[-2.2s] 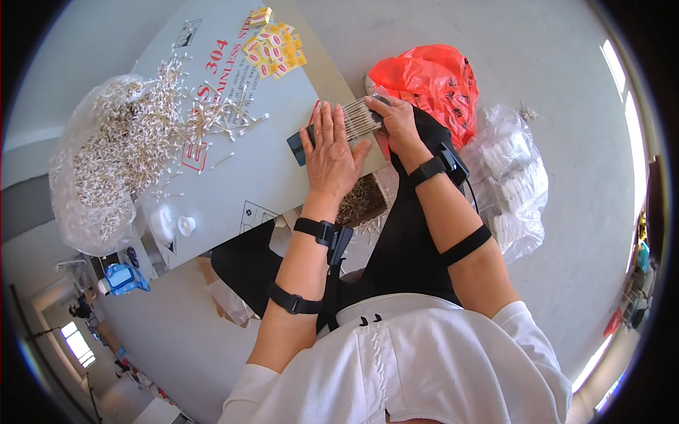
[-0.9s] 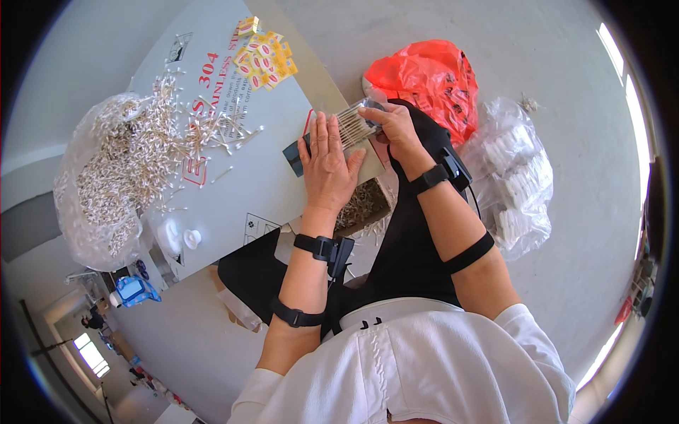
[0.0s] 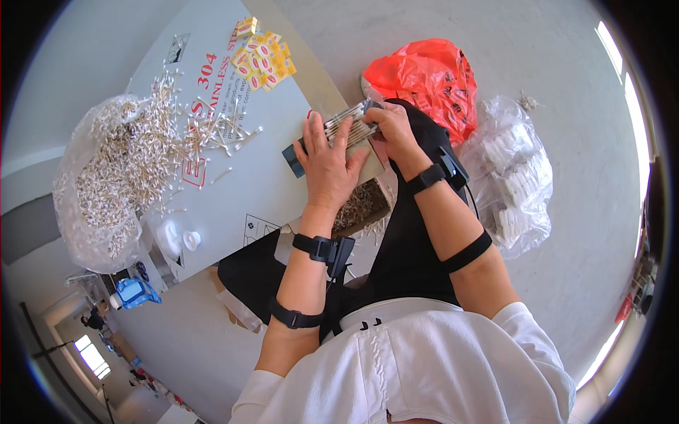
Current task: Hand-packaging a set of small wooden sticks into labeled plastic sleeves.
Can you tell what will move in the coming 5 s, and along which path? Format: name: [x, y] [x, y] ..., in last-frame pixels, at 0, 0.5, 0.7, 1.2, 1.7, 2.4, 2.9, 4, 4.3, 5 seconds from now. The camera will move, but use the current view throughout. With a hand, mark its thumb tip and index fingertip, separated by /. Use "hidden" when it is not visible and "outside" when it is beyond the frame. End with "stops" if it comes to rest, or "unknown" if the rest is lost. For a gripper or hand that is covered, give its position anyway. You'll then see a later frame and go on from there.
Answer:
left hand: [360, 147]/[346, 118] [353, 120]/[353, 112] [351, 120]/[350, 115] [351, 119]/[350, 117] [349, 118]/[349, 118] [358, 142]/[328, 109] [308, 121]/[295, 103] [336, 122]/[300, 100] [376, 146]/[351, 111] [358, 137]/[353, 118]
right hand: [365, 115]/[364, 116] [365, 115]/[365, 116] [364, 115]/[363, 116] [362, 116]/[361, 118] [364, 115]/[362, 117] [363, 104]/[360, 110] [358, 102]/[357, 110] [370, 117]/[379, 127] [371, 120]/[380, 128] [366, 124]/[370, 126]

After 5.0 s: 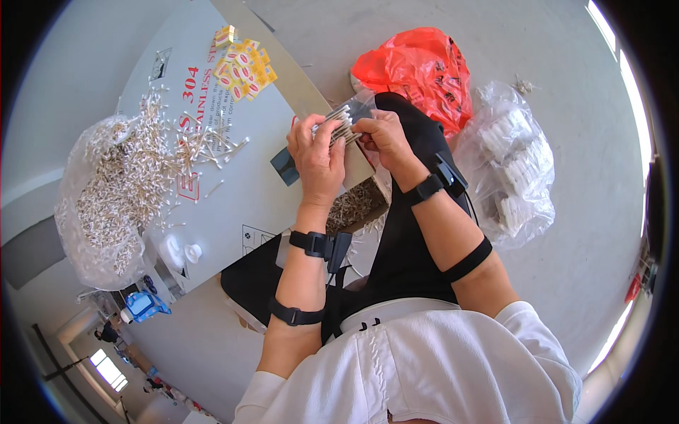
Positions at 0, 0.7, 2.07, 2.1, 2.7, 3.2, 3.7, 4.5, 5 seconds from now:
left hand: [345, 140]/[338, 121] [339, 127]/[337, 124] [338, 143]/[320, 120] [344, 146]/[313, 120] [322, 147]/[321, 140] [330, 145]/[327, 137] [337, 133]/[337, 129] [317, 141]/[290, 123] [304, 135]/[288, 117]
right hand: [354, 125]/[357, 126] [353, 124]/[357, 128] [351, 116]/[352, 122] [352, 113]/[353, 120] [346, 105]/[346, 109] [353, 123]/[354, 123] [354, 123]/[355, 123] [350, 103]/[351, 112] [349, 100]/[346, 112]

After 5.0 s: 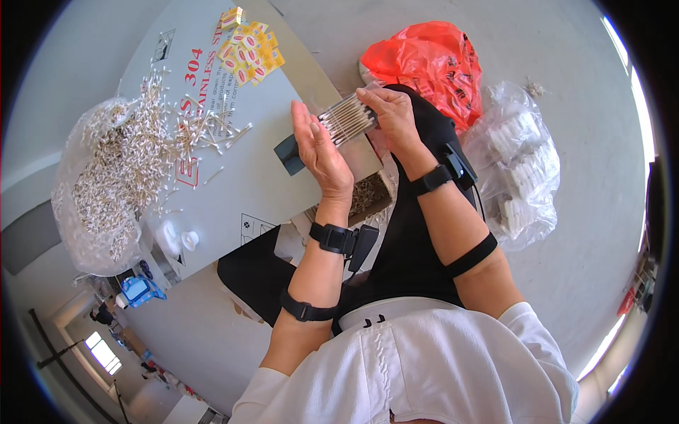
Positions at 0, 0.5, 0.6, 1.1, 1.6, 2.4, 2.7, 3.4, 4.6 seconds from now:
right hand: [360, 89]/[357, 102] [362, 87]/[357, 103] [362, 86]/[358, 102] [363, 85]/[360, 100] [363, 90]/[362, 107] [365, 90]/[361, 105] [364, 85]/[357, 101] [359, 92]/[372, 107] [361, 106]/[363, 109]

